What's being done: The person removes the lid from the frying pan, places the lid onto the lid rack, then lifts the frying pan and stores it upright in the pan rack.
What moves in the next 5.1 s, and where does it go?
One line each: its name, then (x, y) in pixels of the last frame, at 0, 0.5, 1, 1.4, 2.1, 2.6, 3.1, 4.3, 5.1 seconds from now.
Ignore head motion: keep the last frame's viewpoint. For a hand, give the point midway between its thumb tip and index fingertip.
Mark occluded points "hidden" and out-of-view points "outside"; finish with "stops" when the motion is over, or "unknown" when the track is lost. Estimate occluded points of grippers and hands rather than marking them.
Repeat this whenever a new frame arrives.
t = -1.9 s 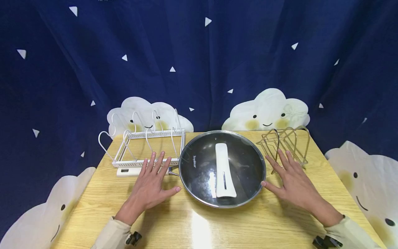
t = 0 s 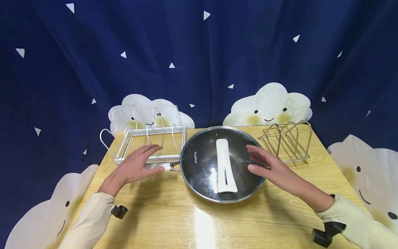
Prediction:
glass lid with white handle: (223, 164) (223, 164) (223, 164) (223, 164) (224, 164) (224, 163) (224, 163) (223, 163) (231, 156)
left hand: (165, 157) (164, 161) (163, 164) (163, 166) (162, 168) (163, 168) (163, 168) (163, 168) (164, 164)
right hand: (249, 155) (244, 156) (240, 161) (234, 165) (223, 171) (218, 172) (218, 172) (220, 171) (226, 167)

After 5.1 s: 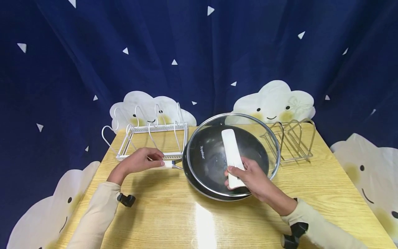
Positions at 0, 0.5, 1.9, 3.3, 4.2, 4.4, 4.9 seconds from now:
glass lid with white handle: (234, 154) (245, 145) (317, 108) (367, 99) (343, 108) (339, 108) (330, 109)
left hand: (166, 161) (179, 157) (223, 122) (268, 120) (281, 123) stops
right hand: (229, 166) (241, 161) (300, 133) (348, 125) (321, 136) (318, 136) (314, 136)

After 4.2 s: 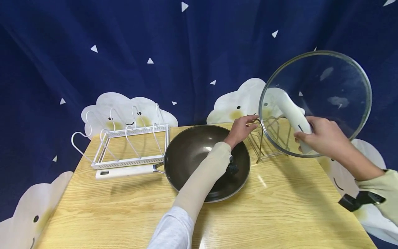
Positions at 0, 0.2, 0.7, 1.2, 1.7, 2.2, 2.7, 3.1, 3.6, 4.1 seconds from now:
glass lid with white handle: (315, 104) (311, 105) (304, 106) (297, 108) (293, 109) (290, 109) (288, 111) (285, 111) (283, 112) (280, 112)
right hand: (296, 132) (294, 132) (290, 132) (287, 133) (285, 133) (283, 133) (282, 135) (280, 136) (277, 135) (274, 136)

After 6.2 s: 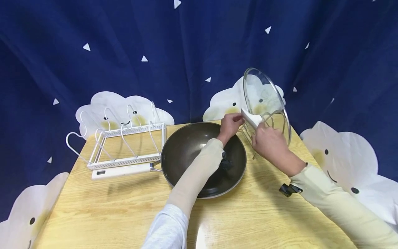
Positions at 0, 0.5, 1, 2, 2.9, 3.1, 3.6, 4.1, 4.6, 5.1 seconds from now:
left hand: (246, 117) (239, 118) (228, 122) (179, 145) (138, 161) (132, 164) (123, 167) (124, 167) (123, 170) (124, 173)
right hand: (261, 134) (258, 133) (242, 131) (235, 147) (242, 147) (243, 148) (243, 148) (244, 149) (243, 146) (242, 141)

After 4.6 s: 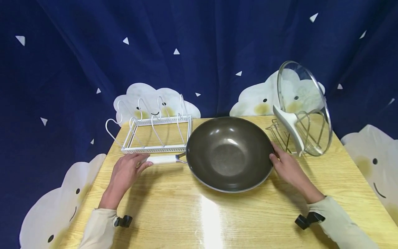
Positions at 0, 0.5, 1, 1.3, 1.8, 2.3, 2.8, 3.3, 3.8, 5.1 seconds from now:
dark frying pan with white handle: (230, 154) (230, 152) (230, 149) (230, 148) (229, 147) (229, 146) (228, 146) (228, 145) (228, 143) (227, 141)
left hand: (152, 159) (152, 162) (154, 165) (155, 167) (156, 171) (157, 173) (159, 176) (164, 181) (168, 187) (182, 201)
right hand: (273, 146) (272, 141) (270, 134) (269, 133) (268, 131) (267, 129) (266, 126) (263, 123) (260, 121) (253, 114)

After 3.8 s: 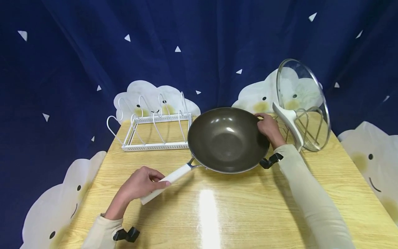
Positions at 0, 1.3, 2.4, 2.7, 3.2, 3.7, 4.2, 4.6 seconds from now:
left hand: (170, 183) (184, 196) (197, 199) (202, 201) (211, 202) (221, 203) (226, 204) (228, 204)
right hand: (260, 118) (253, 112) (248, 108) (246, 108) (242, 106) (238, 105) (237, 104) (238, 101)

